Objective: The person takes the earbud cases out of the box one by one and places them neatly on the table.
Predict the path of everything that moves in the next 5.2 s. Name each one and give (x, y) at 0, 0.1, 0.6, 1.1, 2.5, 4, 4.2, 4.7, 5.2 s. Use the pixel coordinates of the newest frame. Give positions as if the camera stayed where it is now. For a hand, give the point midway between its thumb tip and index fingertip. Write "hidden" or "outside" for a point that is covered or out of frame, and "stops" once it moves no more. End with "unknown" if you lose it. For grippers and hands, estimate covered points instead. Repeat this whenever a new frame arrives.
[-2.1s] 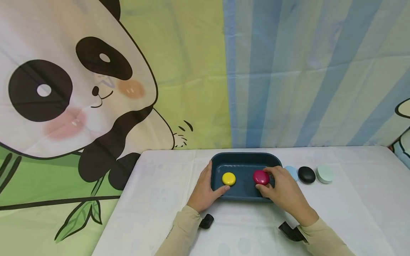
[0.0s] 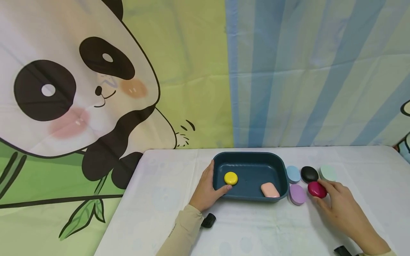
peach pink earbud case: (270, 191) (270, 191) (270, 191) (270, 191) (270, 191) (261, 186) (260, 186) (258, 183) (260, 175)
right hand: (316, 192) (316, 193) (313, 196) (313, 194) (272, 178) (264, 191) (262, 191) (258, 188) (259, 177)

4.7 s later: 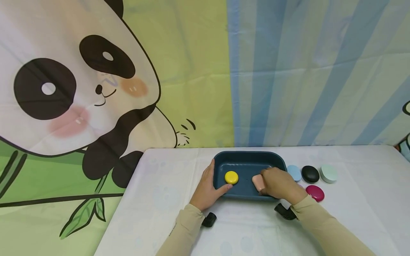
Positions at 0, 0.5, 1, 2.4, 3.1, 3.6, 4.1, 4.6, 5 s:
peach pink earbud case: (259, 183) (260, 175) (269, 177) (311, 186) (334, 192) (335, 197) stops
right hand: (259, 187) (260, 177) (268, 179) (310, 189) (334, 195) (337, 199) (330, 185) (307, 175) (287, 170)

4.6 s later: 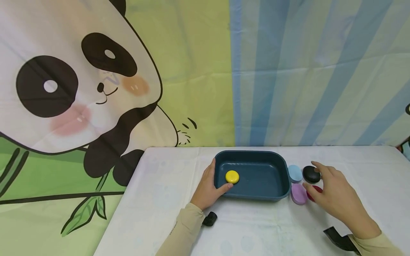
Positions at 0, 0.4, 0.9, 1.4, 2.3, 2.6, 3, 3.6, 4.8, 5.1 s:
yellow round earbud case: (232, 177) (232, 177) (232, 177) (232, 177) (232, 177) (232, 177) (231, 176) (234, 175) (255, 172) (261, 175)
right hand: (308, 175) (288, 170) (265, 168) (247, 172) (230, 176) (229, 178) (230, 178) (233, 177) (254, 175) (260, 178)

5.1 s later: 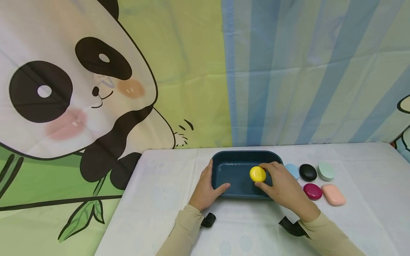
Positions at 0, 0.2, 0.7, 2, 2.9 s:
yellow round earbud case: (258, 174) (263, 176) (276, 184) (298, 208) (300, 214)
right hand: (257, 177) (263, 179) (275, 187) (298, 213) (299, 218)

